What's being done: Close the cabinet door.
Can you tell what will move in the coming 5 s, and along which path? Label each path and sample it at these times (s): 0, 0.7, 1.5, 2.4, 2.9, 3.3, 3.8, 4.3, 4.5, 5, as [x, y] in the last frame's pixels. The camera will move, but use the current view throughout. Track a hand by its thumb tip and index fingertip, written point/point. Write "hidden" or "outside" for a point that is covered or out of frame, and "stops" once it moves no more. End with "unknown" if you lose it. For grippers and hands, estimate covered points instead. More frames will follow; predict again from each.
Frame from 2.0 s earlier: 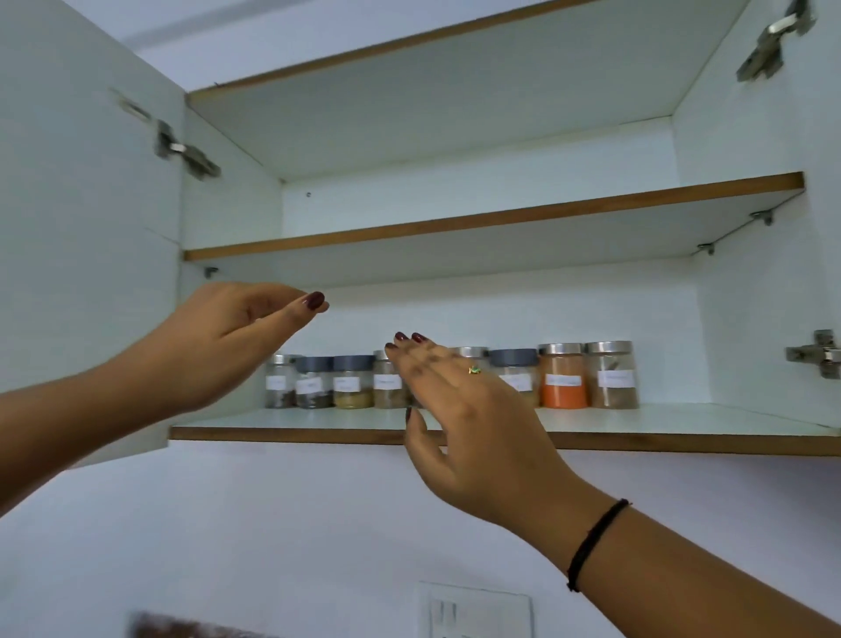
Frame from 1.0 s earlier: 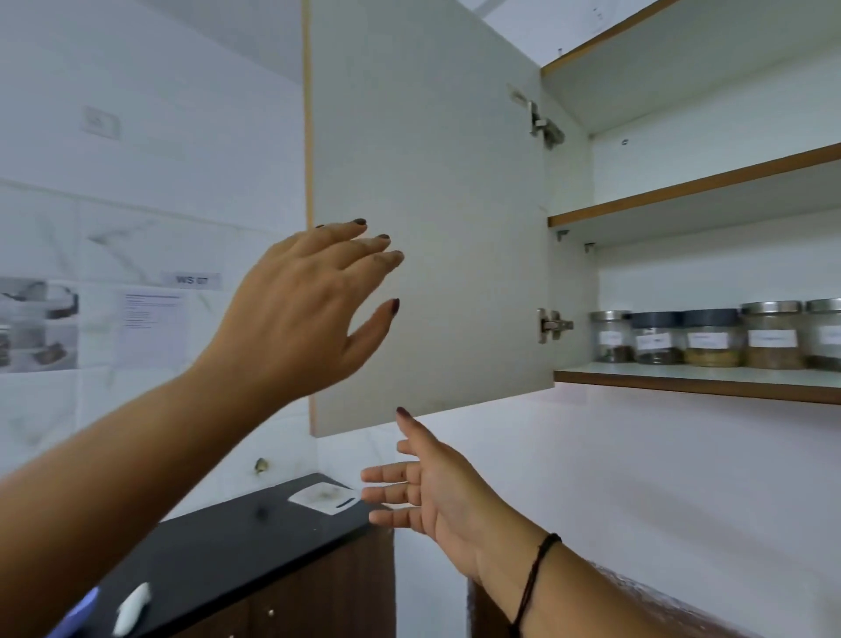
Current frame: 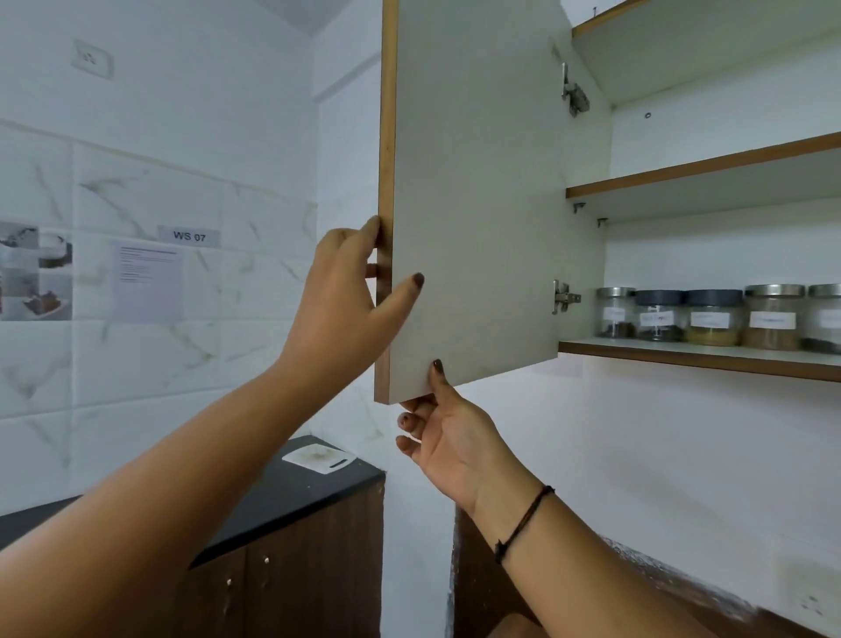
wood-grain cabinet door with white inside: [484, 171] [558, 170] [660, 167] [705, 200] [729, 197] [741, 190] [742, 197] [762, 214] [768, 217] [783, 212]
left hand: [418, 273]/[402, 234] [624, 266]/[575, 196] outside/[814, 195] outside outside outside outside outside outside outside
right hand: [426, 364]/[394, 382] [521, 439]/[577, 365] [724, 427]/[703, 441] outside/[811, 423] outside outside outside outside outside outside

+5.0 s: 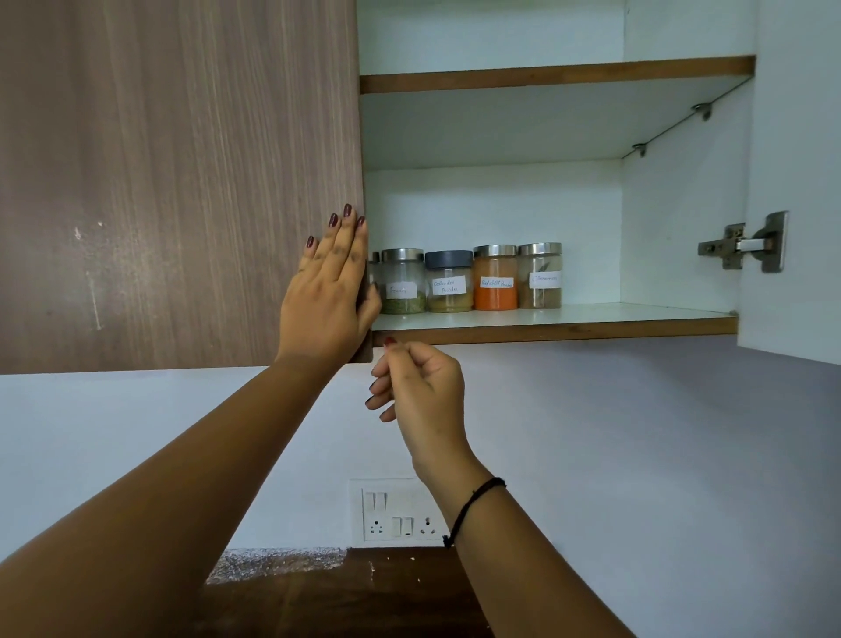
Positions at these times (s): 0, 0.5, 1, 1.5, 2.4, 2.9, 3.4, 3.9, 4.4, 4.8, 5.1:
wood-grain cabinet door with white inside: [164, 145] [60, 110] stops
wood-grain cabinet door with white inside: [802, 151] [802, 151] [802, 151] [802, 151] outside outside outside outside outside [624, 76] [587, 87]
left hand: [371, 281]/[356, 224] [399, 315]/[369, 263] [435, 443]/[466, 416] outside unknown
right hand: [393, 348]/[375, 375] [496, 279]/[492, 343] [653, 315]/[580, 435] unknown

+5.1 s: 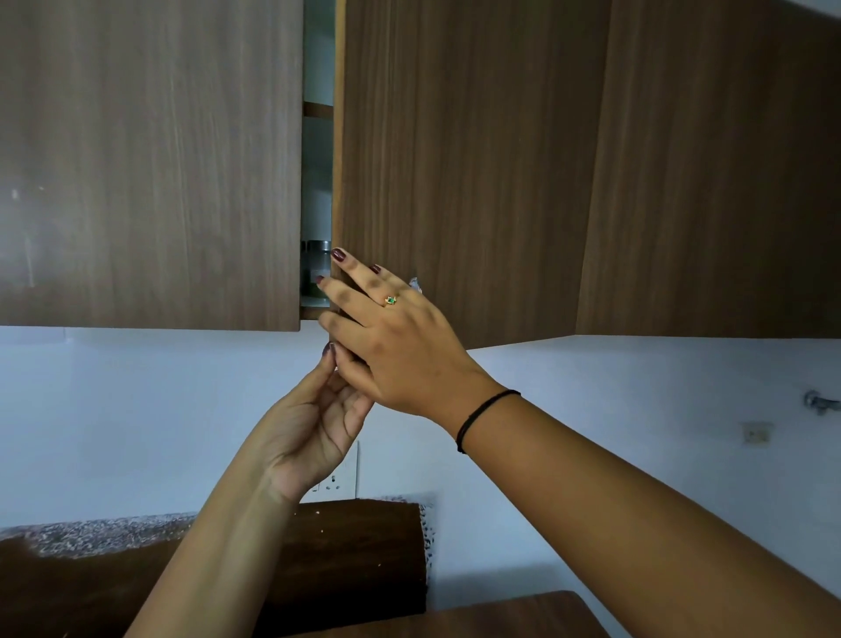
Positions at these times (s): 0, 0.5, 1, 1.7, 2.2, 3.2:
wood-grain cabinet door with white inside: [467, 151] [426, 158] [422, 157] [426, 154] [421, 154] [437, 187]
left hand: [340, 349]/[370, 339] [244, 302]/[262, 286] [323, 241]/[305, 186] [319, 250]/[308, 198] [322, 264]/[313, 211] [316, 284]/[309, 238]
right hand: [339, 337]/[334, 318] [310, 337]/[310, 312] [322, 334]/[299, 296] [345, 365]/[332, 304] [331, 370]/[328, 309] [310, 367]/[327, 314]

